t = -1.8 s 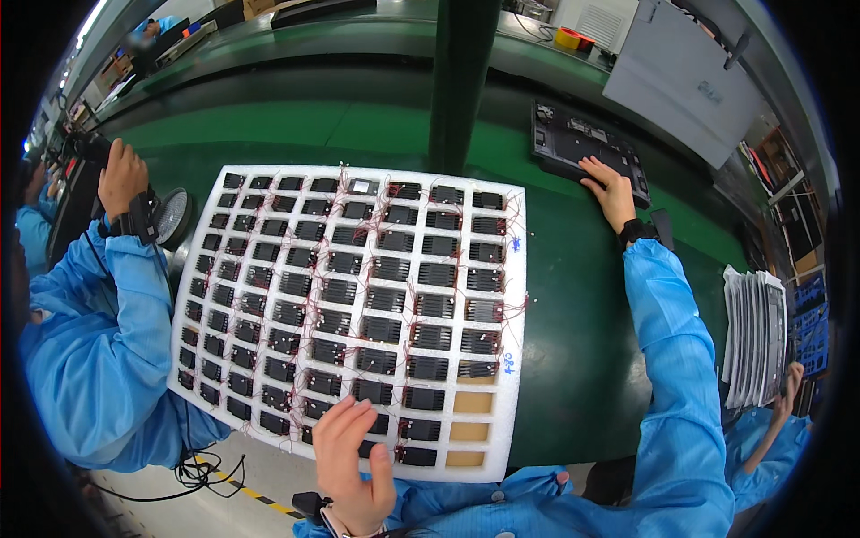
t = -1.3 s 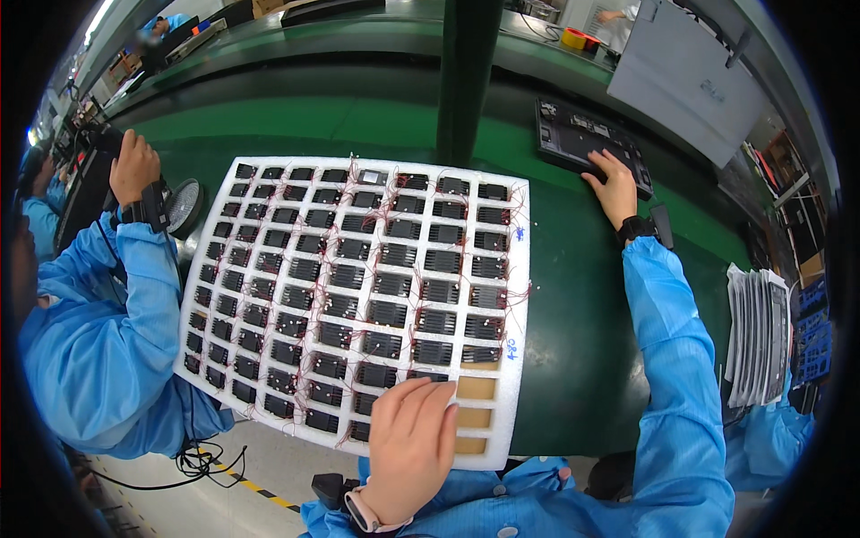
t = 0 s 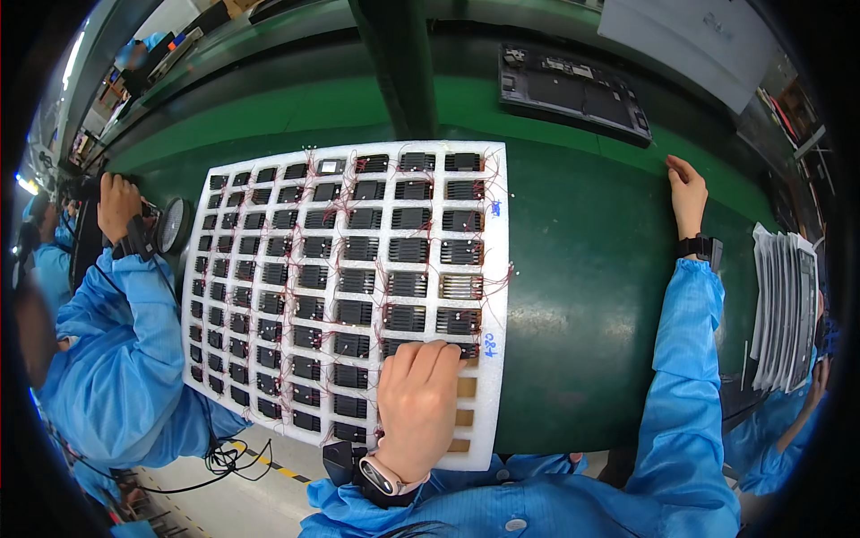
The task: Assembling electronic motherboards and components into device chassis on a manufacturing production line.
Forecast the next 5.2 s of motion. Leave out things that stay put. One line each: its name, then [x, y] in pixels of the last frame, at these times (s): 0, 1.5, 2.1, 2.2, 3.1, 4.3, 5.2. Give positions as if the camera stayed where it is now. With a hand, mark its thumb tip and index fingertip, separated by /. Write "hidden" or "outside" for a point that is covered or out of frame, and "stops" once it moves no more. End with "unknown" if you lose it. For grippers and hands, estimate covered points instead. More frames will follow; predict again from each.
small black speaker modules with red wires: [460, 351] [428, 361] [402, 364] [402, 364] [425, 364] [443, 372] [419, 406]
left hand: [456, 365]/[455, 355] [412, 368]/[417, 351] [395, 366]/[397, 352] [393, 366]/[394, 352] [413, 366]/[413, 353] [427, 377]/[445, 357] [445, 396]/[436, 391]
right hand: [673, 169]/[672, 154] [617, 157]/[629, 167] [467, 357]/[443, 329] [467, 356]/[443, 326] [468, 353]/[464, 342] [467, 347]/[469, 339] [489, 323]/[476, 316]

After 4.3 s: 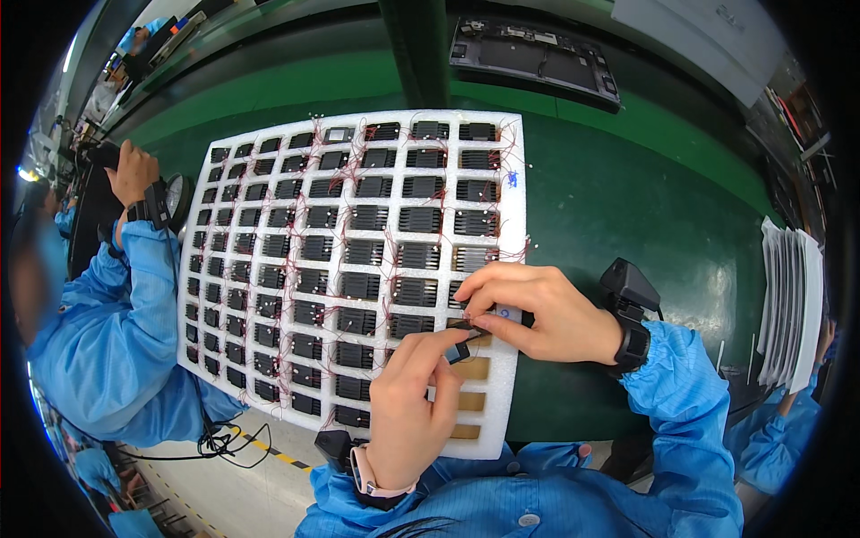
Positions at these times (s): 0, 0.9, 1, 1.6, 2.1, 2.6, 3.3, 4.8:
small black speaker modules with red wires: [457, 351] [431, 388] [431, 375] [494, 395] hidden hidden hidden hidden
left hand: [436, 358]/[456, 337] [455, 379]/[446, 373] [456, 381]/[449, 365] [502, 410]/[511, 386] [502, 403]/[511, 384] unknown
right hand: [481, 325]/[482, 317] [503, 300]/[491, 291] [515, 294]/[500, 281] unknown

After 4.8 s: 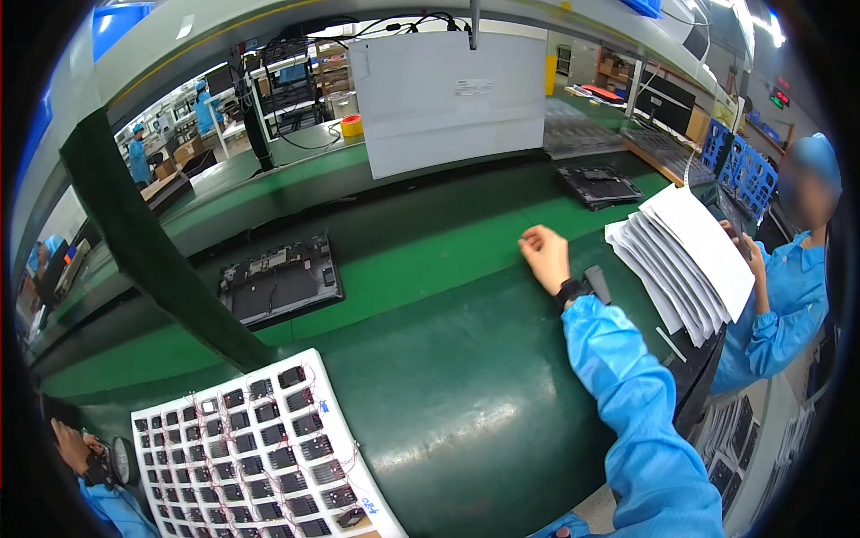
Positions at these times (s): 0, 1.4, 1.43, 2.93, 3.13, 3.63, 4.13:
gray tablet chassis with silver pads: [599, 186] [593, 184] [595, 185] [565, 227] [554, 251] [551, 255] [557, 261]
small motherboard: [601, 179] [593, 174] [594, 175] [559, 211] [548, 232] [548, 232] [553, 237]
right hand: [522, 241]/[527, 236] [597, 207]/[599, 201] [598, 207]/[600, 201] [580, 263]/[592, 243] [570, 306]/[580, 282] [602, 228]/[595, 222] [582, 209]/[584, 220]

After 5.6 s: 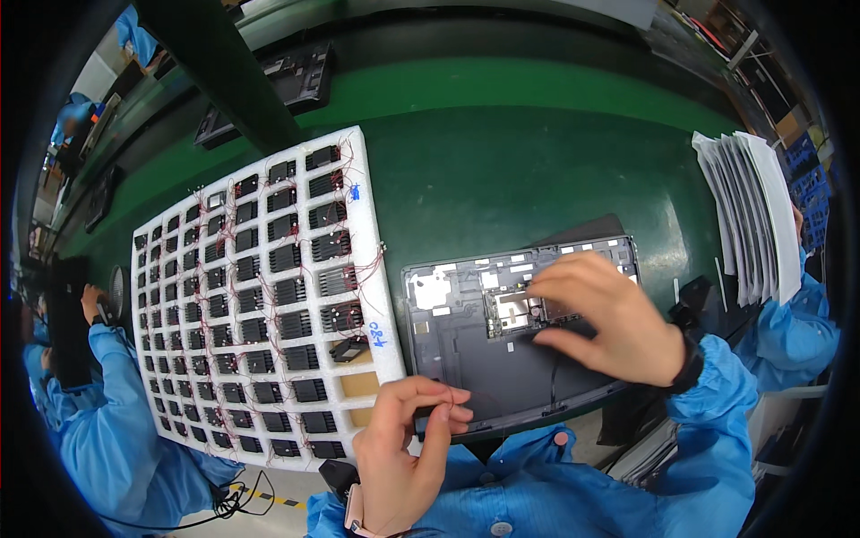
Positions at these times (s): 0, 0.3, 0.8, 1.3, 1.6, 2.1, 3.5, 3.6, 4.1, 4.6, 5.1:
small motherboard: [531, 309] [528, 315] [541, 328] [537, 337] [537, 338] [535, 336] [531, 317] [531, 317] [531, 316] [531, 327] [535, 337]
small black speaker modules with red wires: [422, 422] [430, 411] hidden hidden hidden hidden [459, 371] [459, 371] [459, 371] [456, 378] [455, 378]
left hand: [449, 413]/[453, 383] [456, 382]/[462, 373] [484, 370]/[492, 357] [497, 379]/[497, 363] [501, 378]/[506, 359] [496, 374]/[502, 356] [487, 474]/[507, 442] [487, 476]/[509, 448] [493, 470]/[511, 456] [501, 411]/[514, 401] [498, 406]/[503, 388]
right hand: [546, 338]/[539, 294] [528, 341]/[511, 289] [552, 354]/[521, 295] [549, 360]/[529, 306] [550, 361]/[530, 308] [538, 357]/[531, 308] [542, 339]/[521, 283] [542, 341]/[521, 286] [541, 341]/[521, 284] [543, 351]/[520, 297] [551, 363]/[522, 306]

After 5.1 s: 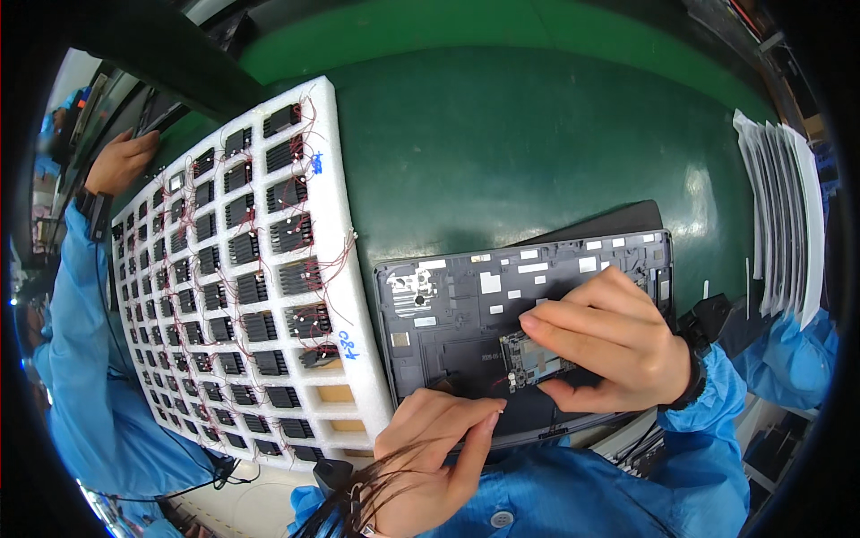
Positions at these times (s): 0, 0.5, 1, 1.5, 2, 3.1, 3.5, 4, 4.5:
small motherboard: [543, 356] [549, 361] [543, 361] [537, 376] [536, 377] [544, 368] [545, 370] [544, 379] [542, 378]
left hand: [491, 425]/[499, 407] [499, 407]/[498, 397] [489, 406]/[495, 390] [488, 408]/[497, 394] [489, 413]/[499, 395] [493, 401]/[506, 386] [500, 414]/[500, 396] [496, 413]/[508, 396] [496, 417]/[508, 395]
right hand: [558, 380]/[531, 321] [560, 380]/[534, 330] [560, 379]/[533, 328] [557, 396]/[531, 347] [553, 398]/[530, 348] [560, 390]/[543, 333] [564, 393]/[546, 334] [563, 399]/[543, 345] [558, 403]/[541, 345]

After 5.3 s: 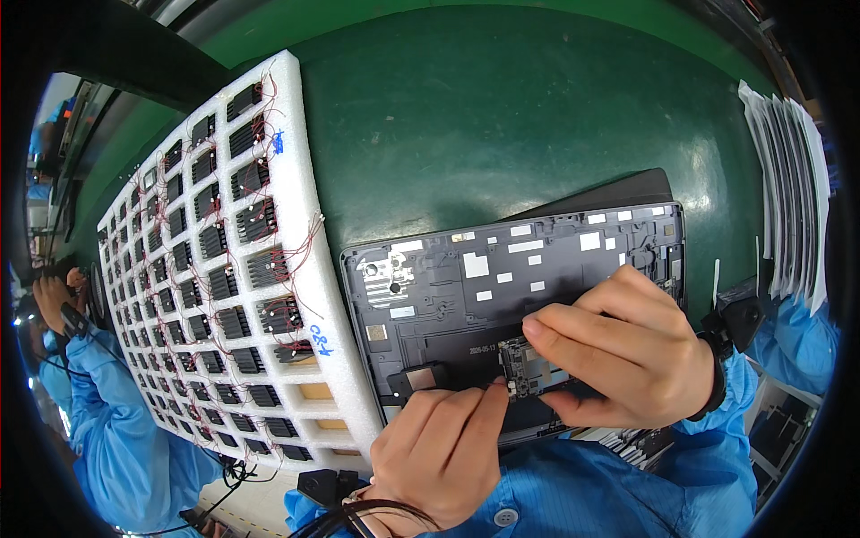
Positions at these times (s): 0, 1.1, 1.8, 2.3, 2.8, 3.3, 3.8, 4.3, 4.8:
small motherboard: [539, 366] [537, 375] [536, 376] [532, 385] [538, 384] [534, 381] [533, 382] [532, 387] [537, 368]
left hand: [483, 412]/[500, 384] [487, 413]/[497, 402] [487, 407]/[495, 402] [484, 417]/[496, 402] [488, 418]/[498, 406] [485, 419]/[498, 399] [483, 419]/[496, 401] [489, 421]/[497, 409] [492, 407]/[492, 394]
right hand: [557, 392]/[541, 328] [557, 398]/[537, 338] [553, 400]/[537, 338] [548, 398]/[535, 345] [550, 401]/[539, 348] [549, 399]/[536, 346] [547, 397]/[536, 348] [544, 399]/[539, 351] [553, 385]/[539, 328]

